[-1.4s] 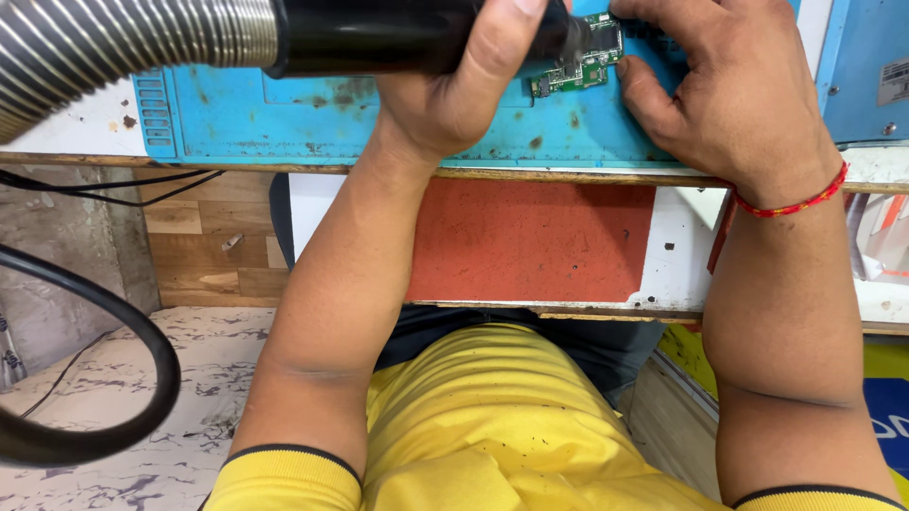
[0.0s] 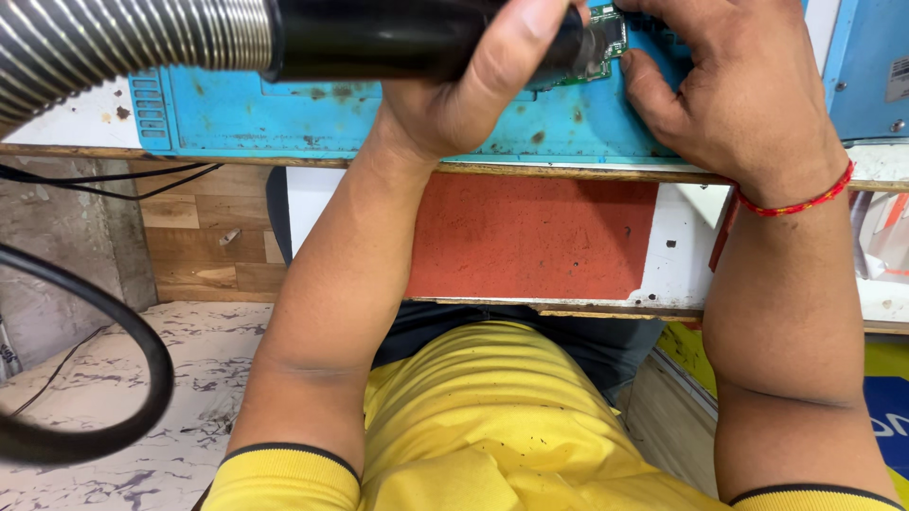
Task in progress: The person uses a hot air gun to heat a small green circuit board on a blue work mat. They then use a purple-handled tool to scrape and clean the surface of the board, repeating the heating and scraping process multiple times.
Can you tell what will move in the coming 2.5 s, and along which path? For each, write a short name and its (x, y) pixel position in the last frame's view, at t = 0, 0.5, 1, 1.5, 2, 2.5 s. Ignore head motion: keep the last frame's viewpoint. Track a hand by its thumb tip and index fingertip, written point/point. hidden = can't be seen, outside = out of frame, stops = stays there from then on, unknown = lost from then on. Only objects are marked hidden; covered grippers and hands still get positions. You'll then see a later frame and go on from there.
black hot air gun: (405, 40) (399, 30) (400, 27) (413, 25) (406, 33) (424, 42)
left hand: (540, 15)/(564, 3) outside/(547, 3) outside/(534, 17) (530, 0)/(540, 28) (535, 6)/(546, 29) outside/(549, 1)
right hand: (654, 61)/(639, 22) (654, 64)/(636, 18) (658, 64)/(635, 17) (654, 67)/(638, 24) (658, 62)/(643, 18) (637, 69)/(632, 20)

